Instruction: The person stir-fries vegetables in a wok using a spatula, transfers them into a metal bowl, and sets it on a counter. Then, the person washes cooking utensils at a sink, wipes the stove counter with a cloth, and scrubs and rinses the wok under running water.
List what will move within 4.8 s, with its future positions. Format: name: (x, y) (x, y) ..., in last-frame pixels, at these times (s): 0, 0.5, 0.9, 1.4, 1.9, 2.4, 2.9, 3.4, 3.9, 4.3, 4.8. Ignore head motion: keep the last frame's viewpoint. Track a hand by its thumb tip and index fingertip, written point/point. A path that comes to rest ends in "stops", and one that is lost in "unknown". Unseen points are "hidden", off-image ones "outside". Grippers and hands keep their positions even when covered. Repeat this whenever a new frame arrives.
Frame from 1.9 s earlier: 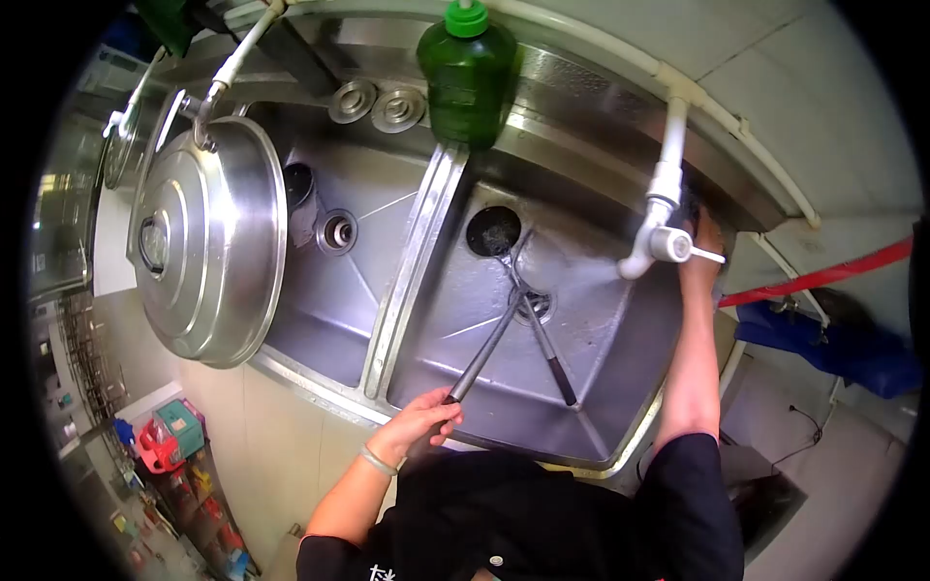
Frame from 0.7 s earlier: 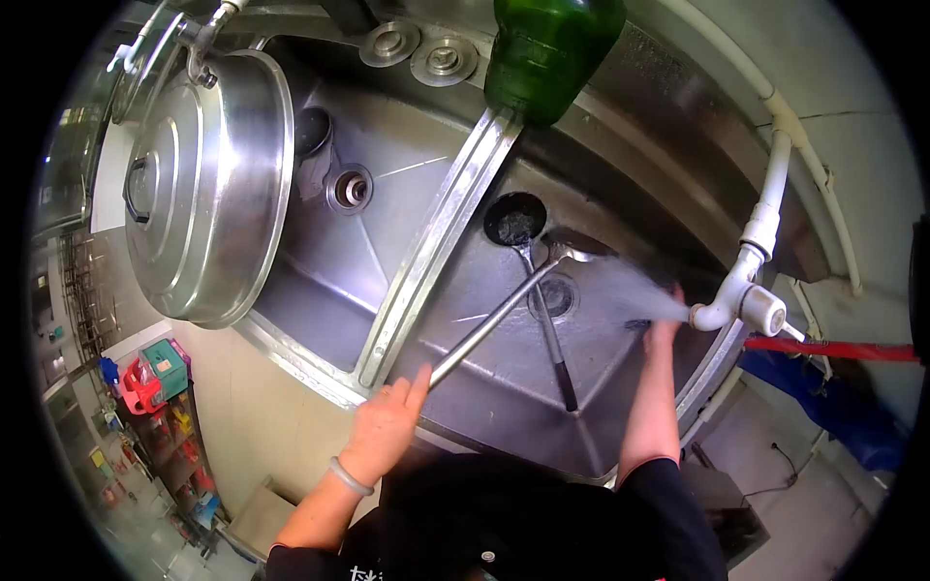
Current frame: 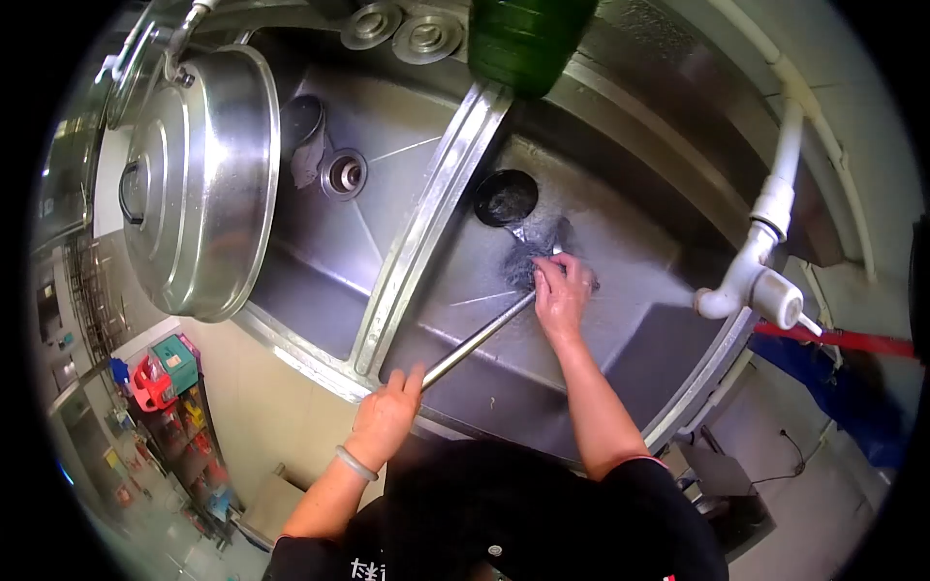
long metal wok spatula: (487, 331) (458, 328) (456, 310) (478, 289) (473, 272) (473, 272) (473, 272) (473, 272) (473, 272) (473, 272) (466, 275)
long ladle with dark bowl: (523, 247) (523, 247) (599, 330) (542, 346) (485, 362) (500, 330) (491, 354) (477, 350) (490, 342) (493, 348) (483, 343)
steel wool scrubber: (538, 254) (559, 287) (580, 347) (524, 355) (592, 343) (553, 246) (555, 276) (538, 271) (553, 251) (587, 267) (571, 230)
left hand: (416, 394)/(417, 369) (386, 431)/(380, 409) (403, 425)/(391, 399) (427, 394)/(424, 366) (444, 410)/(459, 400) (460, 417)/(464, 402) (447, 429)/(446, 421) (425, 421)/(420, 401) (417, 415)/(431, 378) (409, 407)/(431, 374) (417, 377)/(421, 361)
right hand: (543, 269)/(545, 255) (547, 302)/(571, 286) (580, 329)/(580, 322) (535, 322)/(535, 313) (594, 328)/(597, 321) (551, 257)/(549, 244) (557, 292)/(556, 275) (548, 297)/(545, 278) (560, 263)/(566, 247) (603, 268)/(598, 261) (581, 238)/(600, 215)

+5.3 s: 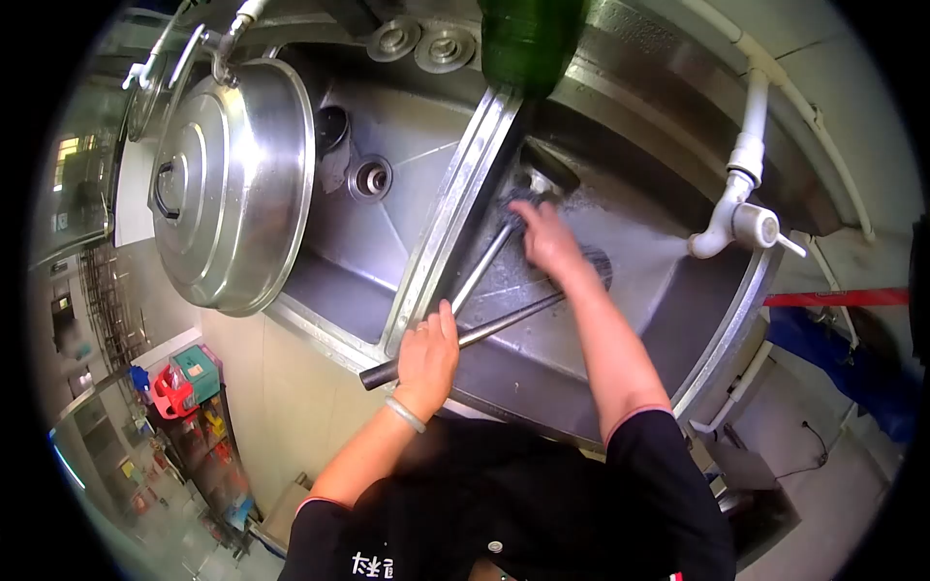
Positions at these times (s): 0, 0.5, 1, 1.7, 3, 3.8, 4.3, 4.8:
long metal wok spatula: (482, 266) (526, 270) (531, 322) (533, 326) (499, 316) (516, 296) (526, 301) (587, 287)
long ladle with dark bowl: (501, 322) (515, 294) (501, 284) (512, 287) (498, 332) (517, 327) (532, 336) (587, 312)
steel wool scrubber: (522, 208) (658, 295) (587, 255) (556, 234) (661, 282) stops
left hand: (440, 337)/(442, 303) (473, 359)/(478, 331) (480, 359)/(495, 351) (494, 366)/(502, 345) (455, 420)/(463, 393) (421, 400)/(433, 355) (457, 411)/(446, 373) (500, 361)/(500, 327)
right hand: (528, 239)/(509, 214) (665, 277)/(682, 253) (576, 272)/(574, 257) (552, 251)/(547, 235) (554, 271)/(552, 277) (579, 246)/(558, 230) (577, 265)/(578, 262) (652, 258)/(640, 259)

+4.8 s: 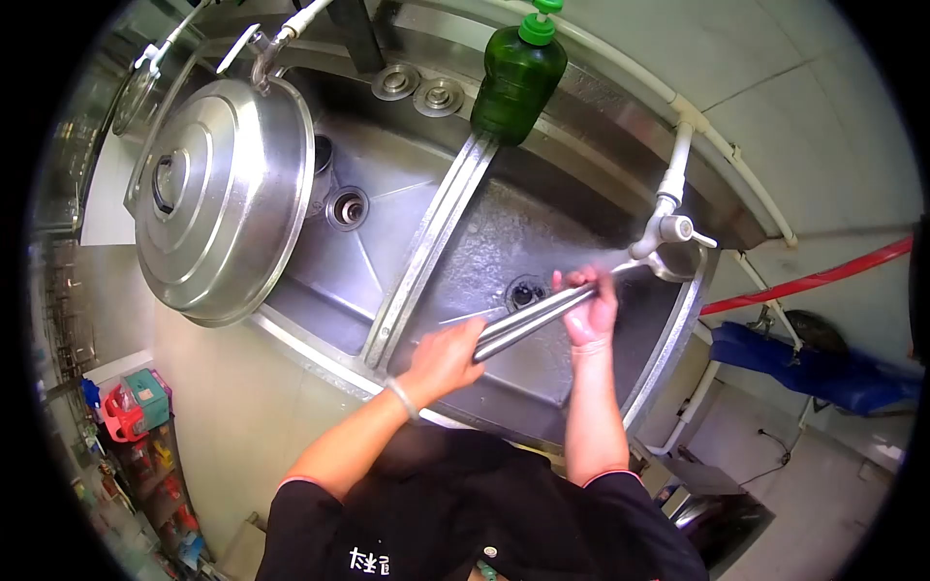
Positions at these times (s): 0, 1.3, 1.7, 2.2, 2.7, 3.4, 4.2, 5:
long metal wok spatula: (545, 305) (532, 292) (473, 312) (490, 351) (484, 321) (479, 320) (518, 310) (599, 287)
long ladle with dark bowl: (552, 314) (535, 302) (513, 328) (511, 336) (506, 340) (498, 326) (511, 288) (573, 271)
left hand: (479, 360)/(479, 330) (457, 364)/(454, 335) (441, 407)/(410, 383) (476, 405)/(469, 403) (481, 356)/(484, 366) (464, 398)/(466, 377) (526, 354)/(550, 360) (594, 243)/(603, 245)
right hand: (602, 269)/(593, 271) (529, 288)/(520, 278) (537, 289)/(530, 289) (509, 310)/(516, 292) (509, 314)/(517, 301) (562, 265)/(562, 262) (525, 274)/(513, 285) (637, 273)/(624, 251)

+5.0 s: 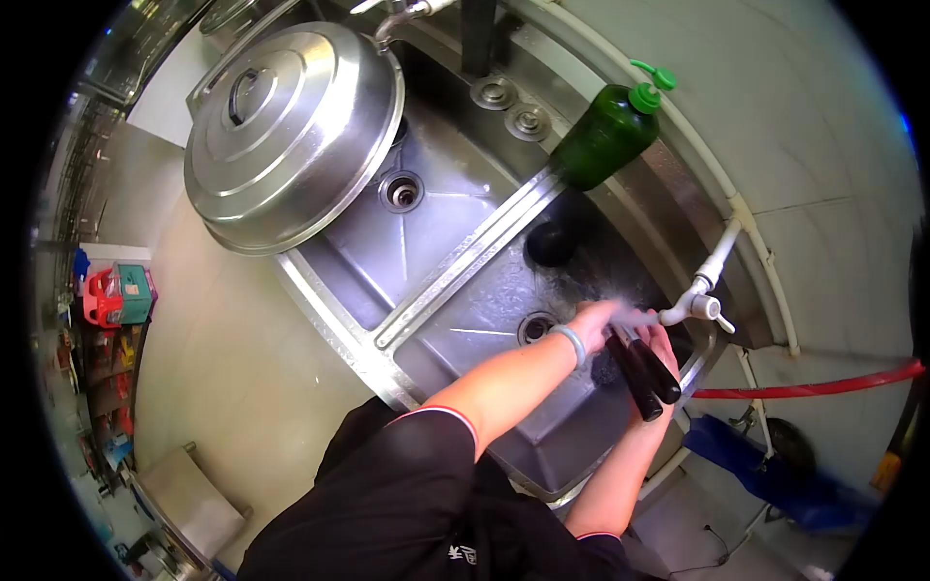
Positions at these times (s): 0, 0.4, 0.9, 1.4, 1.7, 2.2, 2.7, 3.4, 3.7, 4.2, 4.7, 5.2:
long metal wok spatula: (618, 341) (540, 386) (480, 389) (488, 404) (500, 482) outside outside outside outside stops
long ladle with dark bowl: (599, 320) (538, 363) (479, 370) (478, 389) (508, 467) outside outside outside outside stops
white faucet lever: (724, 322) (717, 320) (688, 334) (690, 302) stops
left hand: (624, 302)/(630, 305) (585, 358)/(582, 369) (521, 386)/(519, 399) (505, 447)/(503, 446) (501, 538)/(506, 531) outside outside outside outside outside outside outside
right hand: (657, 338)/(650, 315) (720, 338)/(737, 316) (664, 399)/(698, 375) (464, 554)/(484, 548) outside outside outside outside outside outside outside outside

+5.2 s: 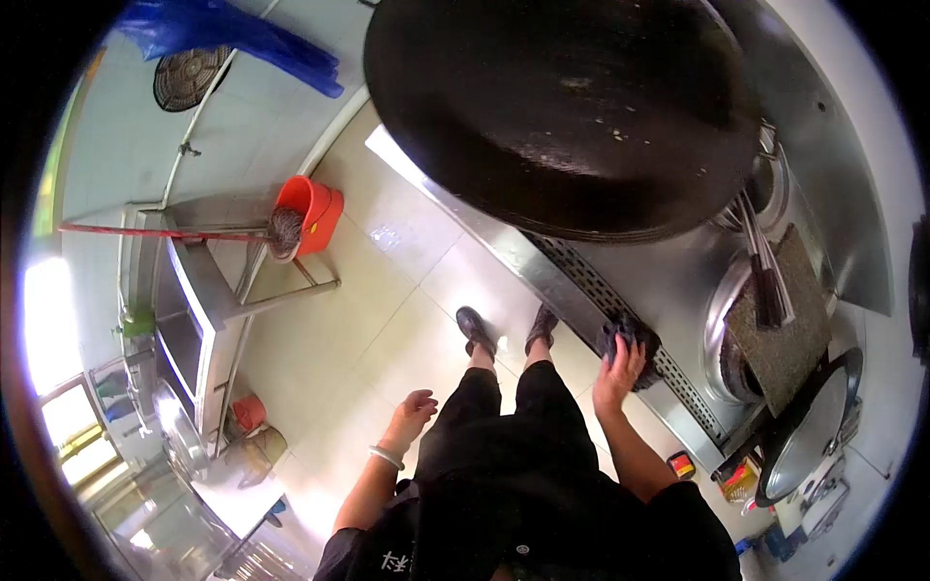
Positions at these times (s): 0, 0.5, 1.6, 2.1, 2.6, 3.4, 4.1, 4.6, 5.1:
dark gray cloth: (629, 349) (416, 156) (624, 290) (407, 315) (415, 388) (783, 261) (765, 145) (569, 43) (322, 31)
dark gray cloth: hidden hidden hidden (360, 319) (277, 361) (258, 177) outside (184, 180) (140, 331)
large black wok: (559, 102) (559, 102) (559, 102) (559, 102) (559, 102) (559, 102) (551, 62) (349, 135) (216, 234)
left hand: (431, 406)/(430, 394) (363, 426)/(365, 420) (355, 389)/(357, 379) (340, 317)/(369, 313) (261, 356)/(272, 343) (249, 165)/(260, 156) outside unknown
right hand: (606, 356)/(617, 336) (378, 175)/(371, 157) (615, 302)/(624, 282) (353, 336)/(354, 310) (348, 423)/(358, 363) (794, 264)/(804, 256) (765, 109)/(760, 106) unknown

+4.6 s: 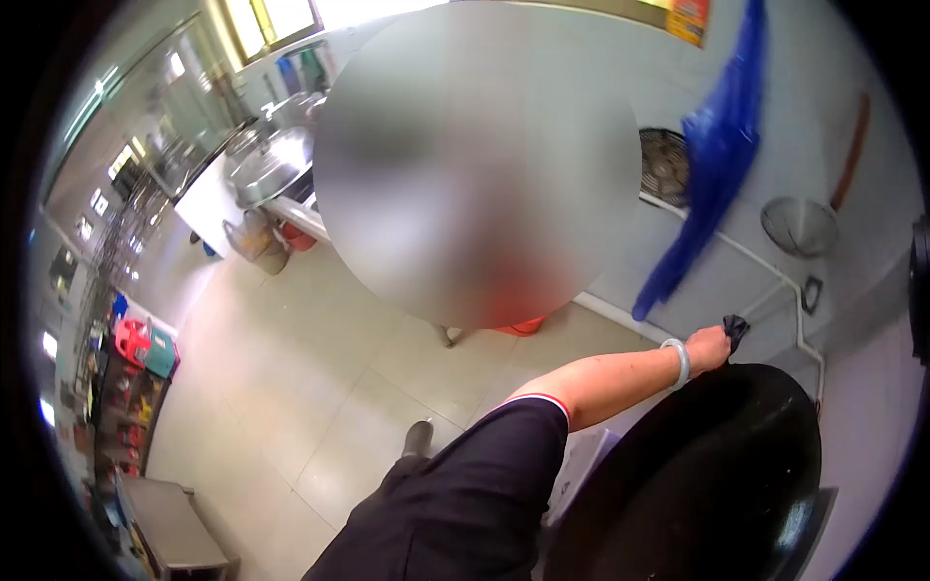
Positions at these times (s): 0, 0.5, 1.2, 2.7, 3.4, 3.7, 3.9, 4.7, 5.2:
steel wool scrubber: hidden hidden (418, 168) (451, 207) (313, 200) (292, 206) stops
dark gray cloth: outside (701, 455) (340, 182) (438, 211) (334, 140) (398, 144) (380, 155) (443, 130) (367, 113)
dark gray cloth: (573, 300) (370, 179) (127, 243) (189, 199) (187, 206) (182, 218) (183, 214) (262, 179) (233, 196)
large black wok: (610, 464) (476, 306) (255, 223) (296, 236) (295, 231) (297, 240) (295, 190) (350, 158) (337, 163)

